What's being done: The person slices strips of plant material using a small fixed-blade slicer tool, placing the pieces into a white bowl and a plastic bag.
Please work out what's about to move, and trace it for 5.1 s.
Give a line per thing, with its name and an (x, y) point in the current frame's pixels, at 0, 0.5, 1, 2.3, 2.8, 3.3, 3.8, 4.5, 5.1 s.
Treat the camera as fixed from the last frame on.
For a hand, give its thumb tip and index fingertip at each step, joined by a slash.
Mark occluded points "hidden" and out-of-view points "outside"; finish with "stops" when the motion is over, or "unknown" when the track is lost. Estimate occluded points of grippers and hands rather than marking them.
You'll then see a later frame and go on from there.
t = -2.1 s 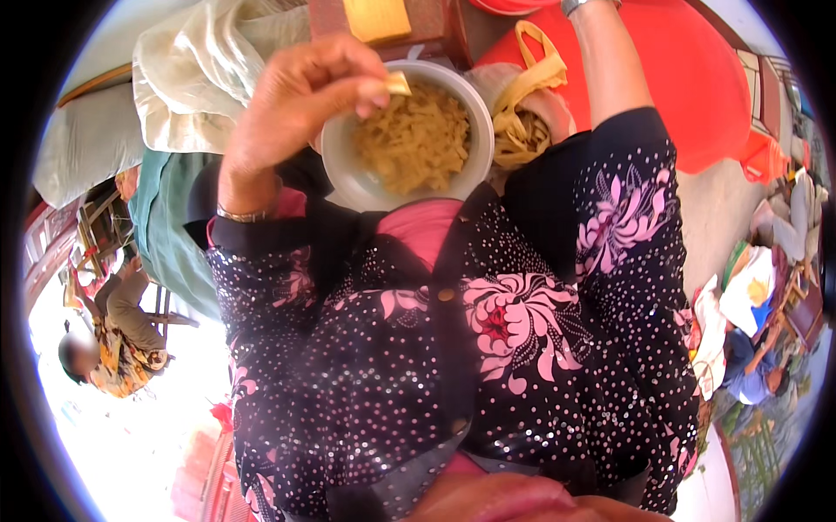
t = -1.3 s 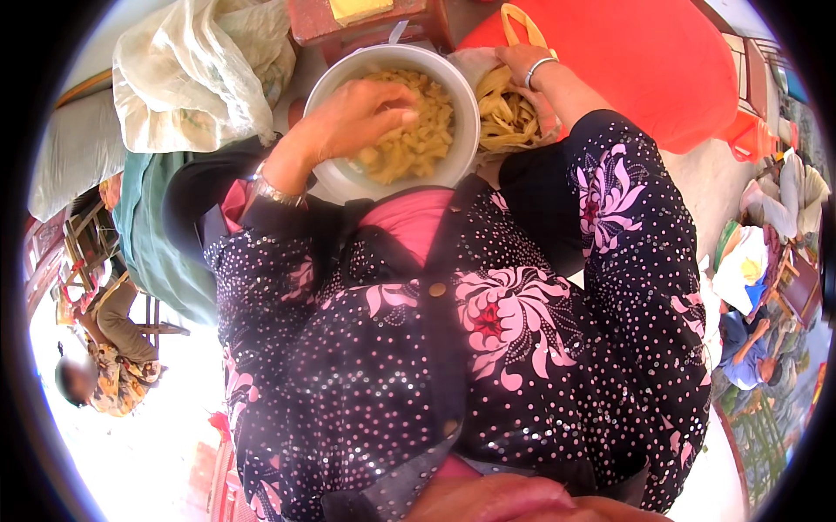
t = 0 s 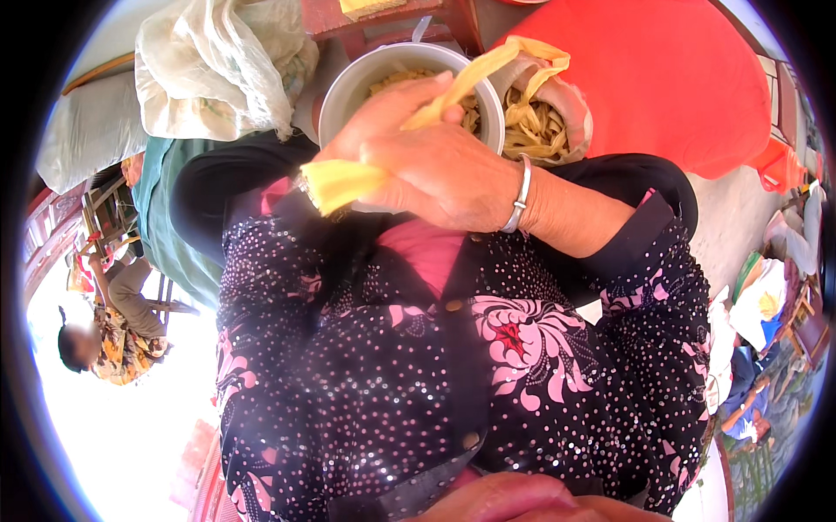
long yellow strip: (425, 115) (416, 85) (396, 77) (380, 71) (395, 49) (383, 60) (395, 91) (367, 54) (375, 61)
left hand: (427, 88)/(452, 92) (425, 66)/(441, 77) (372, 42)/(383, 32) (344, 62)/(378, 39) (376, 70)/(410, 39) (374, 37)/(412, 24) (355, 34)/(421, 27) (269, 33)/(344, 28) (355, 35)/(388, 48)
right hand: (372, 202)/(367, 174) (435, 31)/(421, 34) (415, 48)/(415, 93) (397, 49)/(387, 64) (422, 16)/(401, 61) (405, 38)/(390, 64) (409, 44)/(430, 27) (454, 37)/(480, 51) (405, 68)/(406, 76)

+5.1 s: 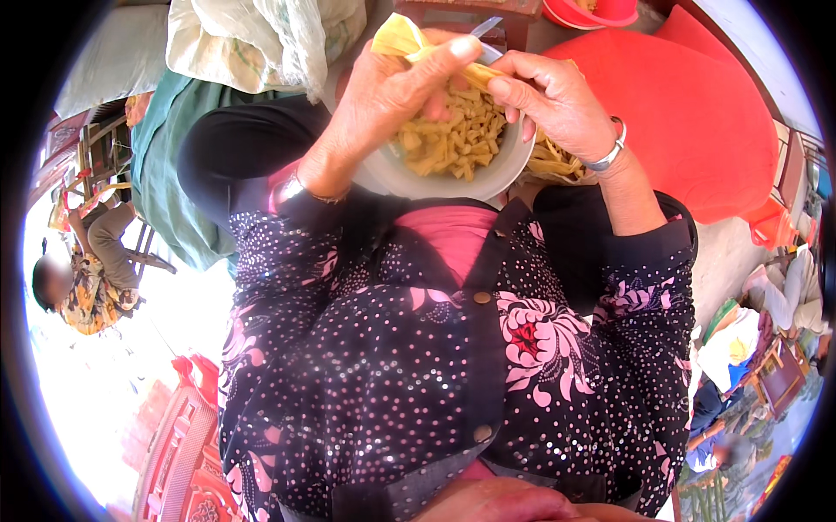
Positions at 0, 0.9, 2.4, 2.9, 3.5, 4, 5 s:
long yellow strip: (464, 68) outside (425, 111) (425, 102) (450, 113) (451, 70) (439, 54)
left hand: (465, 42)/(475, 58) outside (416, 100)/(413, 89) (424, 104)/(431, 60) (417, 67)/(472, 64) (336, 39)/(408, 41) (372, 29)/(387, 37)
right hand: (490, 84)/(482, 89) outside (422, 84)/(426, 108) (449, 80)/(446, 84) (461, 68)/(468, 45) (520, 62)/(516, 70) (485, 69)/(499, 77)

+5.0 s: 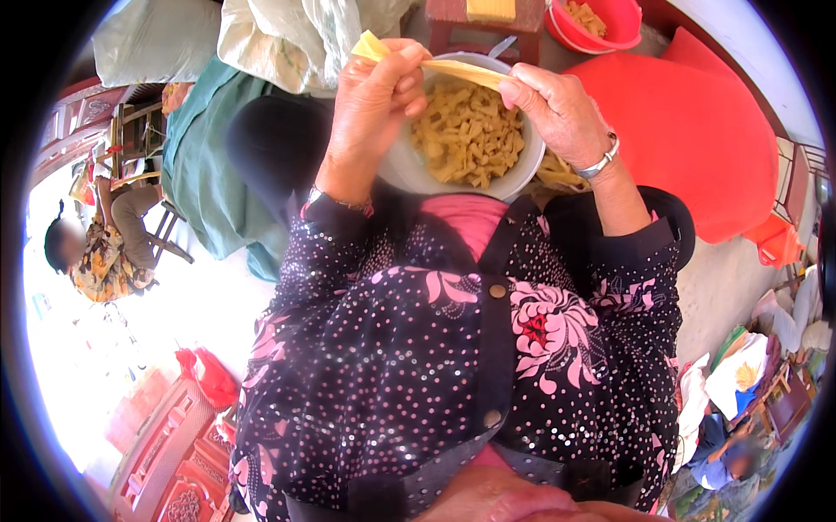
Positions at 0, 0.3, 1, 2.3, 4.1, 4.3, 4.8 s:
long yellow strip: (464, 72) outside (515, 99) (464, 124) (492, 144) (508, 132) (490, 129)
left hand: (411, 46)/(422, 54) outside (449, 123)/(447, 113) (454, 114)/(466, 104) (472, 90)/(526, 118) (437, 69)/(497, 91) (482, 104)/(488, 115)
right hand: (501, 86)/(513, 95) outside (439, 139)/(449, 127) (475, 106)/(465, 120) (551, 119)/(527, 119) (570, 130)/(553, 139) (502, 141)/(504, 140)

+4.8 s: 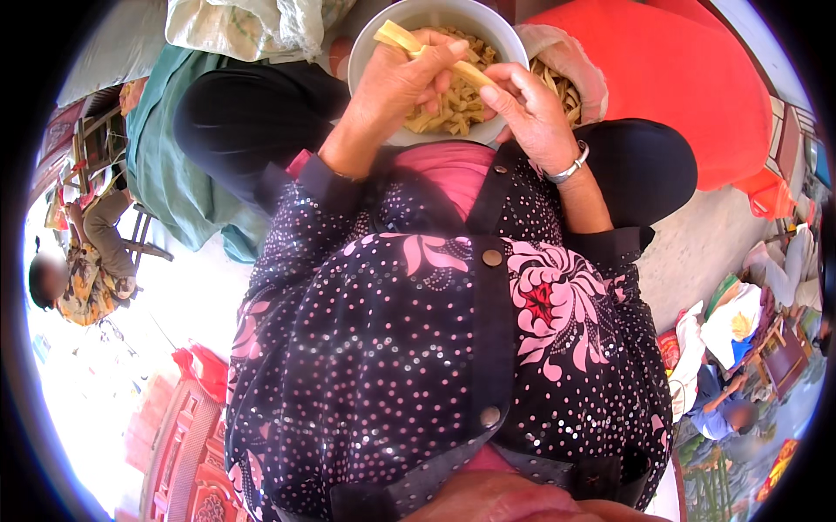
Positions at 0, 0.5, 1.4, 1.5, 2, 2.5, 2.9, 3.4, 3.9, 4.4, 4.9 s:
long yellow strip: (468, 73) outside (501, 48) (480, 80) (447, 56) (448, 48) (474, 72) (468, 128) (450, 98) (469, 99) (478, 98)
left hand: (457, 45)/(464, 58) outside (433, 76)/(442, 80) (459, 67)/(485, 87) (414, 62)/(430, 71) (435, 69)/(445, 54) (446, 77)/(452, 64) (467, 100)/(472, 86) (444, 64)/(452, 58) (468, 79)/(485, 52) (467, 58)/(488, 63)
right hand: (482, 86)/(483, 85) outside/(524, 3) (406, 97)/(409, 89) (376, 162)/(382, 154) (453, 90)/(447, 91) (468, 62)/(463, 92) (463, 89)/(454, 86) (484, 76)/(485, 140) (469, 82)/(464, 90) (494, 74)/(467, 96) (500, 64)/(489, 66)

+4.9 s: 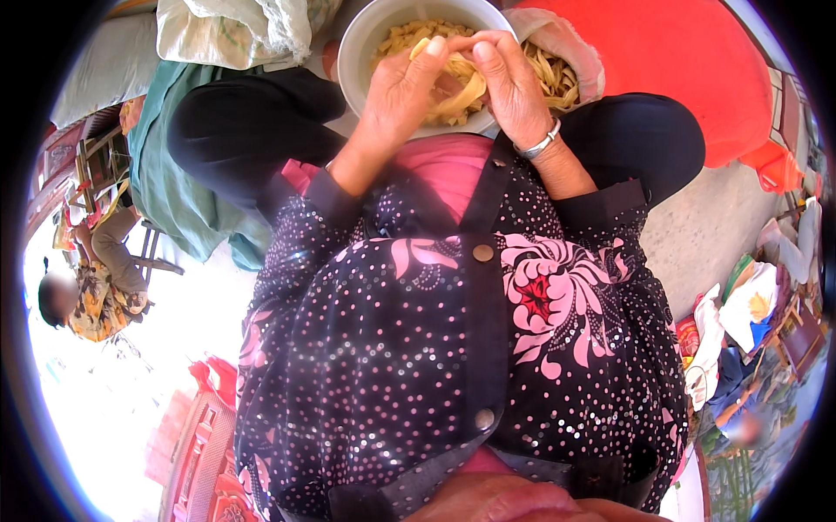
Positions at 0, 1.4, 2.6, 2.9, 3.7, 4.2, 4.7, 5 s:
long yellow strip: (460, 84) (432, 61) outside outside (464, 39) (460, 29) outside (388, 8)
left hand: (440, 43)/(467, 47) (403, 37)/(428, 46) outside unknown
right hand: (478, 46)/(470, 51) (445, 78)/(444, 89) outside unknown

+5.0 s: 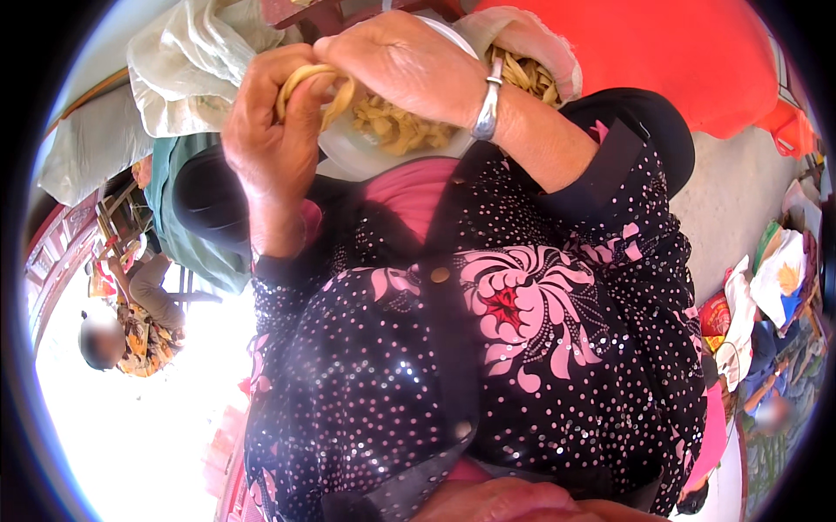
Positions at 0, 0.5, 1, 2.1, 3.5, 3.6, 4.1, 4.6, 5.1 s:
long yellow strip: (316, 81) (317, 95) (346, 91) (349, 73) outside (427, 12) (486, 32) (393, 100) (325, 134)
left hand: (324, 72)/(316, 66) (281, 65)/(302, 36) (330, 61)/(350, 31) (245, 74)/(293, 58) outside outside outside (372, 87)/(423, 91) (319, 115)/(341, 104)
right hand: (319, 71)/(339, 73) (321, 68)/(342, 79) (342, 47)/(351, 72) (400, 57)/(426, 59) outside outside outside (326, 240)/(334, 226) (315, 158)/(328, 149)

